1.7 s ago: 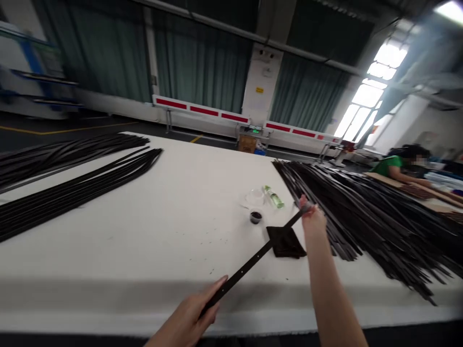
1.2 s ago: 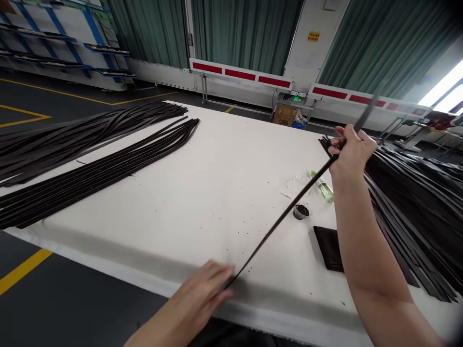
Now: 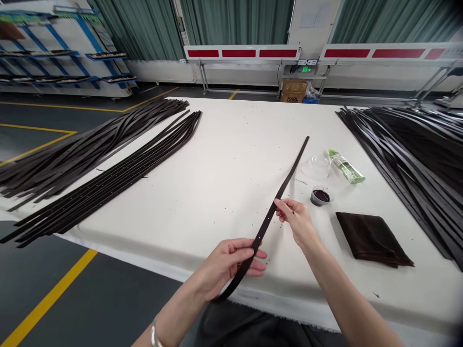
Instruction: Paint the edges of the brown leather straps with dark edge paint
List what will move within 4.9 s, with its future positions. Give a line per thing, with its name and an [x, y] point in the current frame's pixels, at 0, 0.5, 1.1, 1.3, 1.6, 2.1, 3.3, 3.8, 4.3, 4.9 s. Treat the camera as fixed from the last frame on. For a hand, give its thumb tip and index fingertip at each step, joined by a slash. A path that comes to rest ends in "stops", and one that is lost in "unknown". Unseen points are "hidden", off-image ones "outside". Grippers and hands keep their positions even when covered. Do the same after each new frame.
dark brown leather strap: [269, 217] [256, 229] [261, 229] [261, 230] [276, 210] [287, 191] [293, 189] stops
thin metal paint applicator: hidden hidden hidden hidden [302, 189] [318, 176] [334, 184] [344, 180] [335, 183] [337, 182]
left hand: [257, 249]/[263, 246] [221, 322]/[236, 294] [223, 313]/[240, 286] [221, 312]/[237, 295] [259, 218]/[266, 215] [286, 194]/[291, 196] [288, 200]/[293, 201] [292, 196]/[295, 196] stops
right hand: [275, 198]/[276, 208] [277, 189]/[279, 192] [283, 180]/[286, 182] [284, 181]/[287, 182] [289, 185]/[286, 190] [320, 176]/[304, 180] [327, 183]/[322, 190] [344, 176]/[333, 187] [329, 181]/[325, 191] [330, 181]/[325, 190]

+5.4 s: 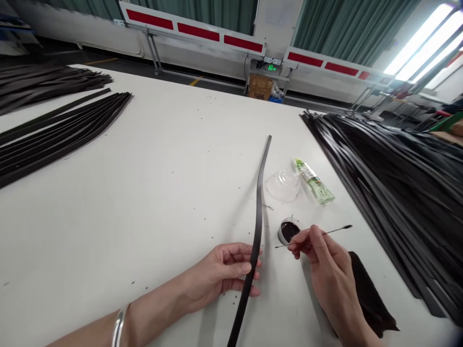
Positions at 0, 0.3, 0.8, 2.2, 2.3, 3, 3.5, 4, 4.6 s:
thin metal paint applicator: [313, 236] [296, 267] [299, 271] [298, 278] [297, 279] [298, 280] [298, 280] [293, 262] [334, 238]
left hand: [255, 269]/[261, 257] [255, 271]/[262, 261] [255, 271]/[260, 261] [256, 271]/[262, 262] [256, 271]/[262, 262] [256, 270]/[262, 260] [255, 271]/[262, 260] [254, 271]/[264, 260] [252, 279]/[259, 269]
right hand: [312, 234]/[296, 248] [293, 267]/[278, 274] [287, 270]/[272, 274] [281, 273]/[265, 277] [281, 273]/[266, 277] [281, 274]/[266, 276] [281, 272]/[267, 276] [280, 254]/[278, 253] [317, 228]/[306, 212]

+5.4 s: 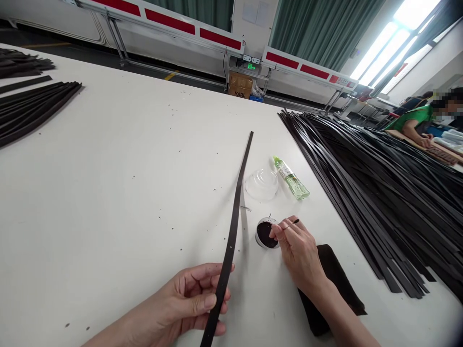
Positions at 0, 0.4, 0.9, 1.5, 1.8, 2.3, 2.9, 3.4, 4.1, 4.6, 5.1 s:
dark brown leather strap: [231, 248] [229, 248] [227, 257] [227, 260] [227, 260] [229, 259] [228, 259] [228, 259] [226, 260] [229, 266] [227, 258]
thin metal paint applicator: [285, 228] [293, 228] [285, 262] [270, 286] [268, 287] [266, 298] [266, 292] [266, 294] [280, 281] [269, 264] [301, 230]
left hand: [224, 299]/[234, 277] [223, 290]/[230, 275] [223, 295]/[231, 276] [223, 299]/[231, 280] [224, 300]/[232, 282] [224, 300]/[231, 280] [224, 296]/[233, 277] [224, 296]/[234, 277] [223, 295]/[233, 273] [220, 304]/[231, 291] [224, 295]/[230, 283]
right hand: [276, 228]/[273, 242] [284, 228]/[278, 241] [278, 257]/[262, 274] [256, 284]/[237, 298] [254, 284]/[234, 300] [250, 289]/[231, 305] [251, 288]/[231, 300] [251, 288]/[230, 300] [265, 278]/[251, 276] [241, 253]/[255, 251] [290, 229]/[279, 237]

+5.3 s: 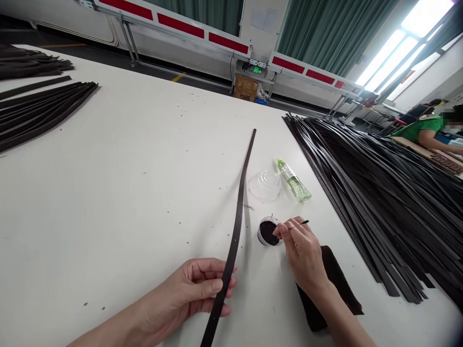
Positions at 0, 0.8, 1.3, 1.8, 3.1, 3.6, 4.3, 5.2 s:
dark brown leather strap: [234, 247] [233, 246] [232, 251] [232, 247] [231, 254] [231, 254] [231, 253] [227, 253]
thin metal paint applicator: [291, 228] [301, 228] [303, 238] [283, 226] [271, 280] [270, 281] [266, 287] [273, 288]
left hand: [228, 282]/[233, 275] [228, 282]/[233, 275] [228, 285]/[233, 275] [228, 282]/[234, 273] [228, 287]/[232, 278] [228, 287]/[234, 278] [229, 286]/[236, 277] [225, 278]/[235, 264]
right hand: [282, 227]/[277, 240] [294, 224]/[281, 236] [290, 233]/[276, 247] [274, 227]/[272, 238] [259, 276]/[242, 287] [255, 277]/[235, 291] [252, 279]/[233, 291] [252, 284]/[237, 282]

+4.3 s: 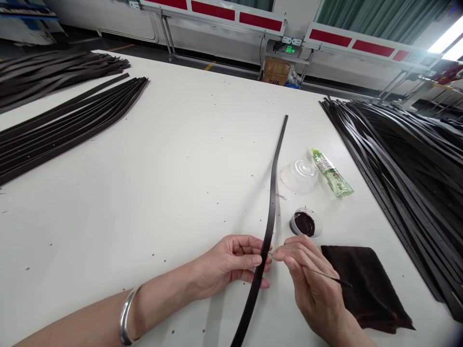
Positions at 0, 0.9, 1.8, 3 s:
thin metal paint applicator: [309, 269] [313, 271] [387, 301] [367, 232]
left hand: [268, 261]/[272, 255] [263, 254]/[271, 243] [262, 251]/[268, 243] [260, 259]/[263, 250]
right hand: [291, 260]/[275, 266] [290, 264]/[275, 259] [361, 288]/[365, 268] [369, 218]/[333, 215]

